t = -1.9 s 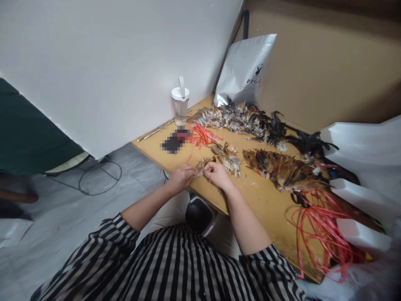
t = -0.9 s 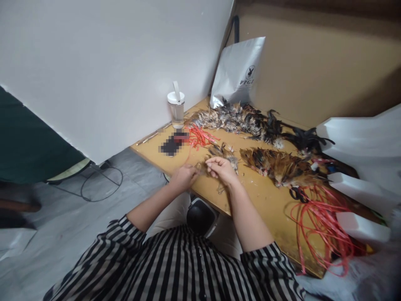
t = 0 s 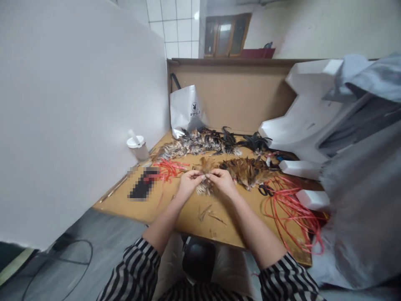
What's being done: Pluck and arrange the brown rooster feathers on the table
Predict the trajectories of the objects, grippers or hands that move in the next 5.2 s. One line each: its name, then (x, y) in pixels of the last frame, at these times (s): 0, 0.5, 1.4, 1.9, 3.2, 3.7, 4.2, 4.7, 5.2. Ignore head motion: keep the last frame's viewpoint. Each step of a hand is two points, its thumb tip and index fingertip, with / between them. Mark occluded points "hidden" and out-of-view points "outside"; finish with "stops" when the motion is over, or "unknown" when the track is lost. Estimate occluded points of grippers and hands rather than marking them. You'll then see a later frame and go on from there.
bunch of brown feathers: (207, 167) (212, 168) (206, 170) (206, 170) (205, 172) (206, 173) (230, 169) (235, 178) hidden
right hand: (206, 175)/(208, 180) (212, 176)/(215, 178) (209, 176)/(213, 179) (208, 178)/(211, 179) (206, 181)/(209, 182) (206, 183)/(209, 183) (231, 174)/(234, 179) (239, 179)/(239, 186) (245, 177)/(243, 179)

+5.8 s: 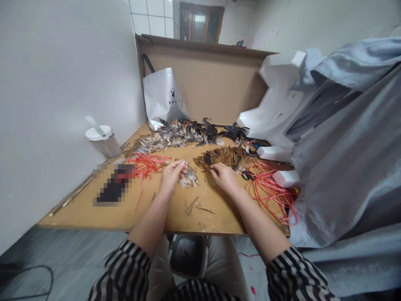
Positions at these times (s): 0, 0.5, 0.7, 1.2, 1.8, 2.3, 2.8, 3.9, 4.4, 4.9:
left hand: (184, 164)/(186, 163) (184, 164)/(186, 163) (184, 164)/(186, 163) (184, 163)/(186, 163) (177, 160)/(179, 160) (179, 161)/(181, 161) (181, 163)/(183, 164) (193, 172)/(190, 171) (192, 171)/(190, 170) (189, 169)/(191, 170)
right hand: (213, 171)/(210, 169) (212, 166)/(215, 164) (210, 167)/(214, 164) (211, 164)/(213, 163) (206, 168)/(207, 170) (198, 174)/(198, 176) (193, 173)/(194, 174) (191, 168)/(193, 168) stops

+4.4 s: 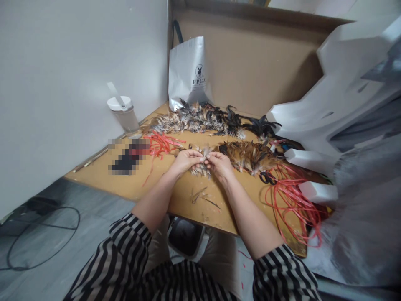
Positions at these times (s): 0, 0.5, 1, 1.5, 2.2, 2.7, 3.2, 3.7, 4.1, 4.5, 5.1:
left hand: (205, 159)/(203, 158) (202, 157)/(204, 158) (204, 159)/(204, 161) (205, 159)/(204, 161) (204, 158)/(203, 158) (206, 161)/(203, 156) (205, 160)/(203, 159) (198, 153)/(198, 154) (200, 159)/(201, 160) stops

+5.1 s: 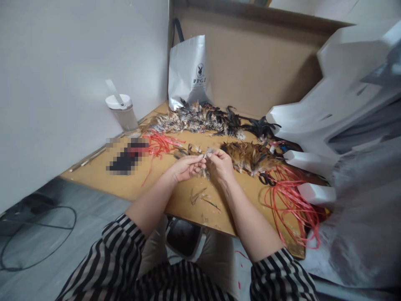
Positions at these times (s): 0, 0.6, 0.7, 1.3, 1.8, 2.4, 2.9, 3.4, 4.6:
small tuft of grey-brown feathers: (207, 153) (207, 153) (207, 153) (207, 154) (206, 154) (207, 156) (204, 155) (195, 149) (199, 155)
left hand: (202, 158)/(205, 162) (203, 161)/(202, 162) (202, 159)/(201, 160) (206, 160)/(206, 163) (206, 161)/(206, 162) (208, 164)/(208, 165) (207, 165)/(207, 167) (198, 151)/(198, 152) (198, 160)/(198, 159)

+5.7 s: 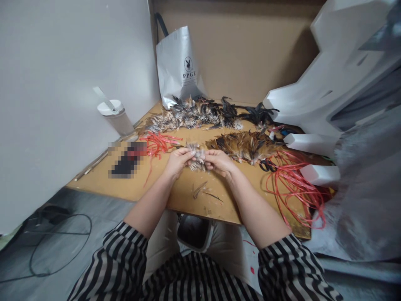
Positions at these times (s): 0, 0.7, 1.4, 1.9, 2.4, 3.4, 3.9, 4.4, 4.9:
small tuft of grey-brown feathers: (198, 154) (200, 148) (198, 148) (198, 150) (199, 152) (199, 152) (198, 151) (197, 151) (192, 147)
left hand: (196, 153)/(195, 154) (195, 153)/(195, 153) (198, 156)/(199, 157) (199, 158)/(199, 159) (201, 159)/(201, 160) (200, 160)/(201, 160) (200, 161)/(201, 160) (199, 160)/(200, 159) (193, 154)/(195, 152)
right hand: (201, 157)/(204, 159) (204, 149)/(208, 150) (199, 153)/(202, 155) (199, 154)/(203, 157) (199, 155)/(204, 158) (199, 153)/(205, 158) (198, 155)/(204, 157) (198, 152)/(203, 156) (197, 156)/(198, 152)

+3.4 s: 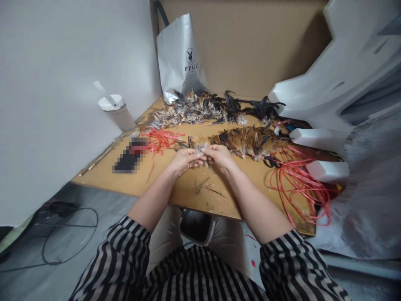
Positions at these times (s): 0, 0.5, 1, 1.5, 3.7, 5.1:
left hand: (202, 156)/(204, 156) (203, 157)/(204, 156) (202, 155)/(203, 155) (196, 149)/(198, 147) (206, 160)/(207, 162) (196, 151)/(197, 150)
right hand: (201, 148)/(207, 154) (200, 150)/(207, 153) (201, 148)/(206, 152) (199, 151)/(201, 148) (201, 154)/(205, 157) (208, 152)/(206, 153)

